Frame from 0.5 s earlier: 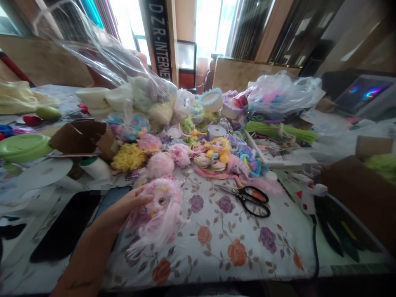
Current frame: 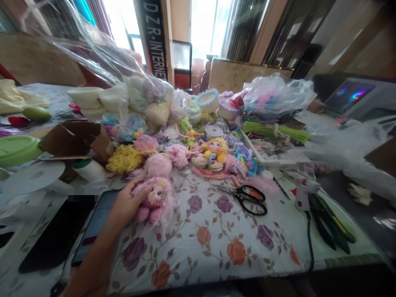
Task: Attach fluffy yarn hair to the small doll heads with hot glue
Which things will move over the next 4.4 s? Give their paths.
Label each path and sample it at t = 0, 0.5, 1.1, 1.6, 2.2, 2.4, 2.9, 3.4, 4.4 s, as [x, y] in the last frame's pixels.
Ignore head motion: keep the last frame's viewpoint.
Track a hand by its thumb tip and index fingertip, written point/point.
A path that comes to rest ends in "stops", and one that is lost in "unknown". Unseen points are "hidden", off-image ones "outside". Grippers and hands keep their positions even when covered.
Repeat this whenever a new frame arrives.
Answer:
pink plush doll: [155, 198] [149, 208] stops
cardboard box of craft supplies: hidden [231, 185] [226, 199] [230, 206] stops
fluffy green yarn bundle: hidden [233, 150] [204, 171] [206, 177] [249, 176] [243, 181] [236, 180] [237, 183] [272, 170]
fluffy purple yarn bundle: hidden [257, 125] [227, 153] [218, 140] [240, 139] [238, 142] [248, 136] [251, 140] [285, 135]
clear bag of yellow fabric: hidden hidden hidden [195, 162] [195, 162] [195, 162] [206, 148] [206, 160] [237, 135]
left hand: [150, 186]/[145, 181] [139, 201]/[133, 186] [185, 195]/[190, 185] [196, 205]/[205, 191] [187, 200]/[194, 183] [193, 175]/[186, 148] [210, 167]/[221, 167] [209, 187]/[204, 183] [212, 191]/[213, 177]

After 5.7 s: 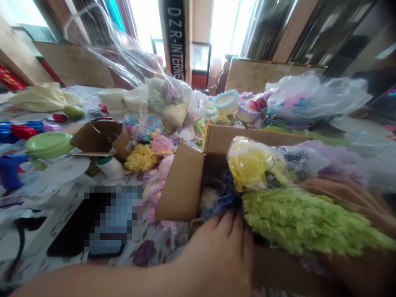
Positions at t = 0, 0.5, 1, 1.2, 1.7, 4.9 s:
fluffy green yarn bundle: [303, 219] [296, 212] [298, 210] [293, 206] [297, 203] outside
clear bag of yellow fabric: [254, 165] [253, 162] [256, 158] [254, 157] [254, 157] hidden
small pink fabric flower: hidden hidden hidden [207, 166] [143, 148] [179, 197]
right hand: [308, 210]/[299, 194] [298, 203]/[297, 191] [300, 204]/[300, 187] [300, 204]/[298, 185] [300, 204]/[295, 184] unknown

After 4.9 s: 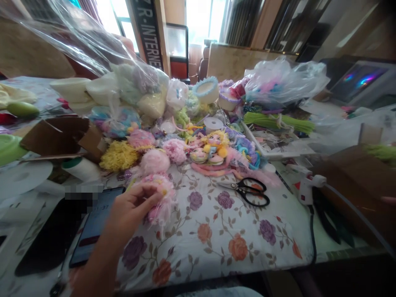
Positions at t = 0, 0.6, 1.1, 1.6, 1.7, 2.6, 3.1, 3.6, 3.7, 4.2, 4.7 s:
small pink fabric flower: [163, 191] [194, 192] [212, 191] [211, 189] [211, 188] [210, 194] [206, 191] [199, 183] [199, 183] [197, 182] [201, 183]
left hand: [164, 193]/[158, 192] [191, 193]/[189, 189] [209, 194]/[202, 170] [211, 188]/[209, 189] [212, 189]/[209, 189] [210, 191]/[207, 190] [206, 187]/[203, 188] [199, 183]/[198, 181] [200, 183]/[199, 180] [198, 183]/[195, 183] [198, 186]/[201, 182]

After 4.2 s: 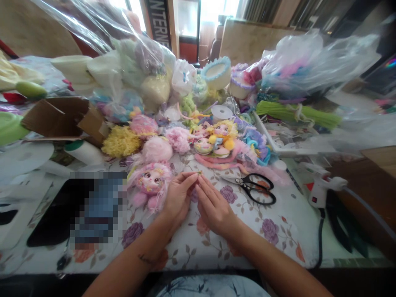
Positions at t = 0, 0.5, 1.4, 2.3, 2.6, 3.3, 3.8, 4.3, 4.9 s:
small pink fabric flower: [199, 175] [203, 176] [212, 181] [219, 182] [213, 184] [217, 185] [211, 186] [197, 174] [194, 173]
white hot glue gun: [321, 185] [321, 185] [321, 185] [321, 185] [321, 185] [321, 185] [321, 185] [323, 188] [292, 193]
left hand: [199, 176]/[196, 175] [200, 178]/[203, 174] [211, 189]/[216, 185] [211, 191]/[224, 184] [210, 190]/[217, 186] [211, 190]/[222, 185] [208, 186]/[211, 186] [199, 175]/[194, 173] [195, 173]/[190, 171]
right hand: [202, 200]/[194, 185] [211, 190]/[216, 178] [213, 180]/[212, 178] [212, 184]/[213, 183] [211, 184]/[212, 184] [212, 185]/[212, 187] [223, 181]/[219, 182] [319, 205]/[335, 201] unknown

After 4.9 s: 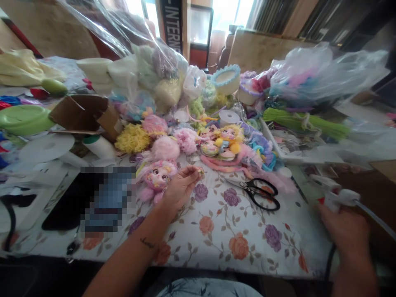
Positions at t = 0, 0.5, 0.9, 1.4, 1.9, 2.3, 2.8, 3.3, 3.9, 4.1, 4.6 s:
white hot glue gun: [302, 199] [257, 202] [245, 201] [246, 201] [247, 201] [245, 202] [240, 206] stops

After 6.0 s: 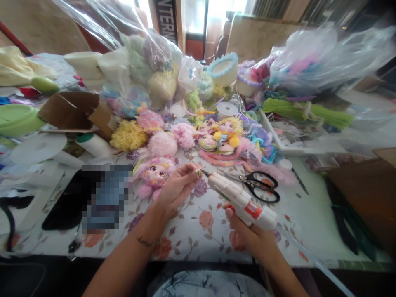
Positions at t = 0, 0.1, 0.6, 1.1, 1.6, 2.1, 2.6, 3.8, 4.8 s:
pink plush doll: [154, 176] [154, 176] [154, 176] [154, 176] [154, 176] [154, 176] [154, 176] [154, 176] [158, 184]
small pink fabric flower: [198, 172] [198, 172] [197, 169] [197, 169] [199, 168] [198, 168] [199, 169] [123, 163] [120, 179]
white hot glue gun: [244, 203] [243, 203] [241, 203] [241, 204] [239, 205] [242, 205] [338, 195] [333, 195] [333, 195]
left hand: [200, 171]/[195, 170] [200, 171]/[195, 169] [198, 171]/[193, 167] [197, 171]/[194, 167] [198, 170]/[195, 167] [199, 169]/[194, 167] [201, 170]/[195, 167] [130, 160]/[118, 161] [127, 177]/[115, 177]
right hand: [230, 208]/[228, 211] [230, 208]/[227, 211] [228, 208]/[230, 222] [227, 210]/[232, 226] [225, 209]/[231, 225] [227, 210]/[230, 222] [304, 196]/[298, 195] [187, 182]/[194, 174] [165, 183]/[179, 171]

